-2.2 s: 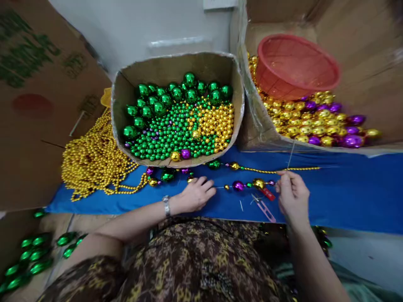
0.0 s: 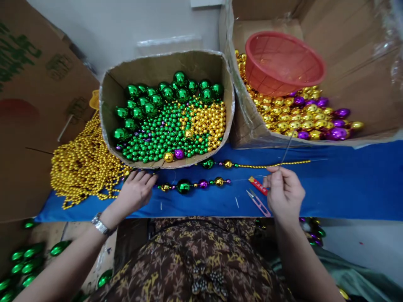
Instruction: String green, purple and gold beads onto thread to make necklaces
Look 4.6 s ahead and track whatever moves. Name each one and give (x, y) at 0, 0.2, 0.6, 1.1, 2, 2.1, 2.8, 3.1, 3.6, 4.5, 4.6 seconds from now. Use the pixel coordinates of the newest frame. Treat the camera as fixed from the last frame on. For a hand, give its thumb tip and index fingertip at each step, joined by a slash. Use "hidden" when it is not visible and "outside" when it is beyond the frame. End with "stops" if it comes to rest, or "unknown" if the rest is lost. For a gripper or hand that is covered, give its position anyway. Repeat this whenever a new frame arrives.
long beading needle: (286, 150) (270, 151) (314, 149) (253, 150) (249, 153) (248, 151) (218, 161) (212, 158) (214, 160) (213, 155) (218, 154)
large green bead: hidden hidden hidden hidden hidden hidden (163, 113) (192, 132) (196, 135) (221, 163) (224, 162)
left hand: (152, 185)/(159, 177) (214, 192)/(220, 176) (231, 185)/(228, 186) (190, 155)/(189, 151) (176, 133)/(177, 131) (180, 134)/(180, 130) (167, 114)/(163, 107) (185, 124)/(188, 125) (187, 125)/(194, 130) (212, 154)/(212, 143) (200, 137)/(200, 129)
right hand: (274, 172)/(267, 168) (262, 174)/(252, 171) (292, 169)/(282, 166) (253, 172)/(245, 168) (250, 172)/(243, 169) (249, 172)/(242, 168) (228, 176)/(221, 172) (224, 177)/(217, 171) (226, 177)/(219, 172) (228, 175)/(222, 174) (231, 174)/(226, 174)

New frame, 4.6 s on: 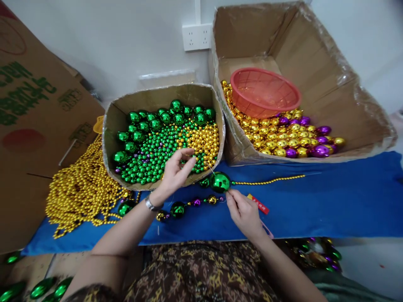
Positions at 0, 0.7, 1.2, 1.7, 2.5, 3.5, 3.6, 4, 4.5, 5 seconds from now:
green, purple and gold bead necklace: (178, 210) (178, 210) (179, 209) (212, 201) (173, 209) (179, 210) stops
long beading needle: (213, 174) (214, 174) (210, 173) (229, 187) hidden (210, 187) (210, 188) (213, 192) (213, 192) (212, 181)
large green bead: (220, 182) (221, 183) (219, 183) (233, 195) (222, 207) (226, 210) stops
small gold bead: hidden (200, 150) (201, 163) (227, 184) hidden hidden hidden hidden hidden hidden
purple bead: (176, 175) (176, 175) (176, 175) (176, 175) (176, 175) (192, 171) (193, 172) (199, 180) (199, 181) (222, 192)
left hand: (195, 160)/(195, 152) (200, 152)/(202, 151) (200, 162)/(201, 158) (228, 188)/(228, 183) (222, 196)/(228, 194) (194, 173)/(196, 163) (194, 174)/(196, 164) (207, 189)/(202, 175) (206, 188)/(202, 176) (189, 165)/(189, 158)
right hand: (227, 195)/(222, 195) (229, 195)/(224, 195) (227, 195)/(223, 194) (241, 201)/(237, 198) (229, 205)/(222, 199) (227, 204)/(220, 197) (227, 205)/(220, 197) (226, 205)/(218, 198) (226, 204)/(219, 198) (230, 203)/(224, 197)

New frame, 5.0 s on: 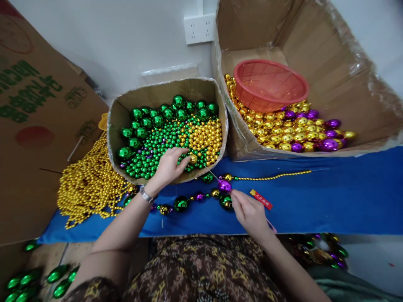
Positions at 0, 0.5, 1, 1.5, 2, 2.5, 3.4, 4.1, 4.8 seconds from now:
green, purple and gold bead necklace: (181, 204) (182, 203) (183, 203) (183, 205) (204, 196) (181, 205) (198, 197) (217, 202) (218, 199)
long beading needle: (215, 176) (215, 177) (212, 175) (212, 175) (230, 178) (228, 178) (259, 184) (312, 197) (314, 198)
large green bead: (227, 200) (227, 200) (227, 200) (227, 200) (227, 200) (227, 200) (227, 200) (234, 205) (238, 208)
purple bead: (224, 186) (223, 186) (222, 186) (221, 187) (233, 184) (236, 189) hidden (238, 190) (234, 192)
small green bead: hidden (191, 152) (198, 162) (198, 163) (220, 171) hidden hidden hidden hidden
left hand: (191, 159)/(192, 154) (192, 154)/(193, 150) (197, 159)/(200, 159) (199, 162)/(198, 160) (222, 172)/(219, 164) (236, 181)/(237, 178) (248, 187)/(249, 190) (243, 177)/(241, 182) (233, 173)/(232, 176)
right hand: (232, 197)/(226, 191) (232, 196)/(225, 192) (230, 196)/(224, 192) (230, 197)/(224, 193) (241, 193)/(235, 188) (237, 195)/(236, 200) (280, 175)/(280, 177) (320, 178)/(318, 187) (323, 170)/(314, 168)

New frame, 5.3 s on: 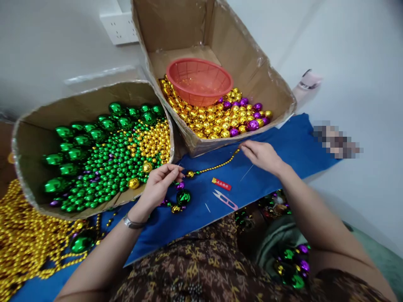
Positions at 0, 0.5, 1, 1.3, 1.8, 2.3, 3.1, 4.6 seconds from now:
green, purple and gold bead necklace: (181, 197) (179, 198) (174, 201) (165, 204) (155, 217) (176, 210) (170, 202) (167, 200)
large green bead: (183, 197) (179, 199) (170, 203) (155, 207) (129, 234) (150, 216) (165, 203) (160, 202)
purple bead: (181, 185) (178, 187) (171, 190) hidden hidden hidden hidden hidden
left hand: (180, 170)/(182, 170) (187, 170)/(186, 177) (183, 175)/(182, 183) (187, 174)/(185, 184) (188, 181)/(192, 184) (196, 197)/(198, 205) (175, 175)/(181, 173) (166, 178)/(151, 147)
right hand: (242, 147)/(239, 148) (192, 167)/(184, 166) (193, 170)/(198, 175) (178, 151)/(178, 159) (115, 99)/(146, 135) (138, 187)/(151, 184) (182, 181)/(183, 182) (179, 173)/(171, 169)

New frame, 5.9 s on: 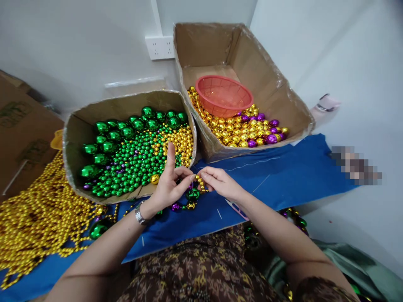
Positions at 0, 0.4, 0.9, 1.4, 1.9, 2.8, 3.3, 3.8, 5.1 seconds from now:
green, purple and gold bead necklace: (192, 195) (192, 193) (190, 192) (190, 192) (192, 190) (190, 188) (175, 188) (183, 196) (189, 204)
large green bead: (193, 194) (192, 191) (196, 183) (195, 184) (197, 183) (193, 182) (178, 177) (195, 168) hidden
purple bead: hidden hidden (190, 176) (193, 179) (192, 178) (197, 175) (185, 160) (188, 157) (195, 168)
left hand: (194, 177)/(175, 144) (193, 175)/(196, 164) (181, 176)/(179, 185) (181, 173)/(178, 183) (184, 176)/(180, 184) (200, 160)/(202, 167) (196, 122)/(186, 141) (176, 128)/(166, 144) (190, 148)/(186, 158)
right hand: (198, 174)/(194, 180) (199, 178)/(201, 185) (210, 175)/(209, 181) (210, 173)/(210, 177) (222, 164)/(223, 168) (210, 173)/(209, 177) (202, 140)/(222, 156) (199, 148)/(217, 163) (204, 178)/(200, 167)

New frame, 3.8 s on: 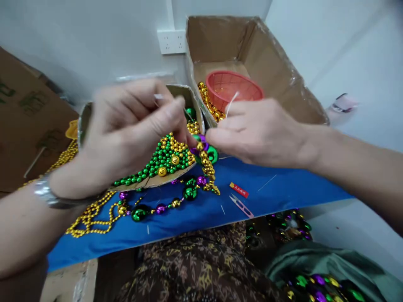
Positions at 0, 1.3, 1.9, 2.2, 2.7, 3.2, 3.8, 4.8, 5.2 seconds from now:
green, purple and gold bead necklace: (196, 181) (196, 194) (195, 194) (196, 192) (196, 193) (195, 193) (194, 189) stops
large green bead: (209, 154) hidden hidden (208, 167) (206, 167) (206, 166) (206, 166) (206, 163) (208, 162)
purple bead: (203, 143) (203, 160) (203, 166) (202, 169) hidden hidden (201, 171) (199, 167) (200, 167)
left hand: (198, 110)/(185, 127) (202, 139)/(196, 149) (209, 159)/(201, 167) (206, 158)/(202, 168) (206, 168)/(202, 176) (205, 171)/(202, 178) (199, 172)/(197, 170) (194, 175)/(204, 170) (188, 170)/(188, 177)
right hand: (213, 138)/(229, 153) (212, 171)/(208, 160) (214, 163)/(211, 165) (211, 185)/(210, 178) (216, 180)/(211, 177) (218, 164)/(217, 167) (210, 166)/(210, 169) (206, 170)/(203, 173) (213, 167)/(211, 169)

